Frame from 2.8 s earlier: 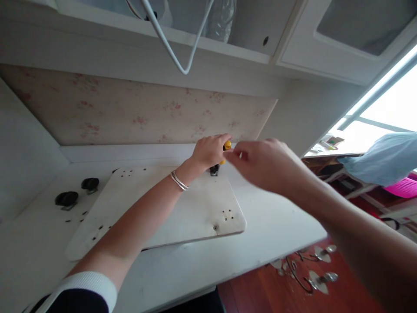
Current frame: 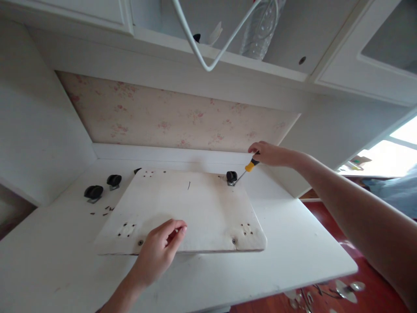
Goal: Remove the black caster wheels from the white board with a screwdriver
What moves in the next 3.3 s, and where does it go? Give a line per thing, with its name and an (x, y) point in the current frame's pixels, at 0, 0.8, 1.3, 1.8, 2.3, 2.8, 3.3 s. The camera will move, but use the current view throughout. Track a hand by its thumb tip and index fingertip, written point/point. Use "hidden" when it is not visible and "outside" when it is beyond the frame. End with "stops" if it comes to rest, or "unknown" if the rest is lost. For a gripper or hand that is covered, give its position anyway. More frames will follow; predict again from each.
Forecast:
yellow and black screwdriver: (250, 166) (249, 166) (249, 167) (247, 166) (252, 165) (218, 207) (199, 220)
small dark screw: hidden hidden hidden hidden hidden (180, 190) (157, 199)
left hand: (186, 230)/(188, 233) (186, 232)/(190, 233) (185, 233)/(190, 234) (185, 234)/(189, 235) (185, 234)/(189, 236) (172, 225)/(177, 226) (153, 209)/(159, 208)
right hand: (253, 157)/(249, 155) (249, 159)/(250, 155) (250, 159)/(247, 154) (253, 160)/(250, 156) (265, 158)/(261, 155) (237, 211)/(235, 208) (220, 227)/(218, 223)

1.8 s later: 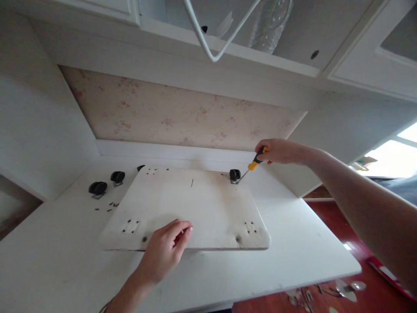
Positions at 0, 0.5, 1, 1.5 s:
yellow and black screwdriver: (253, 165) (258, 164) (223, 206) (204, 219)
small dark screw: hidden hidden (185, 188) (162, 197)
left hand: (191, 231)/(194, 232) (191, 232)/(194, 234) (178, 222)/(183, 224) (159, 206)/(164, 205)
right hand: (260, 159)/(256, 155) (272, 157)/(268, 153) (243, 210)/(240, 207) (226, 226)/(223, 221)

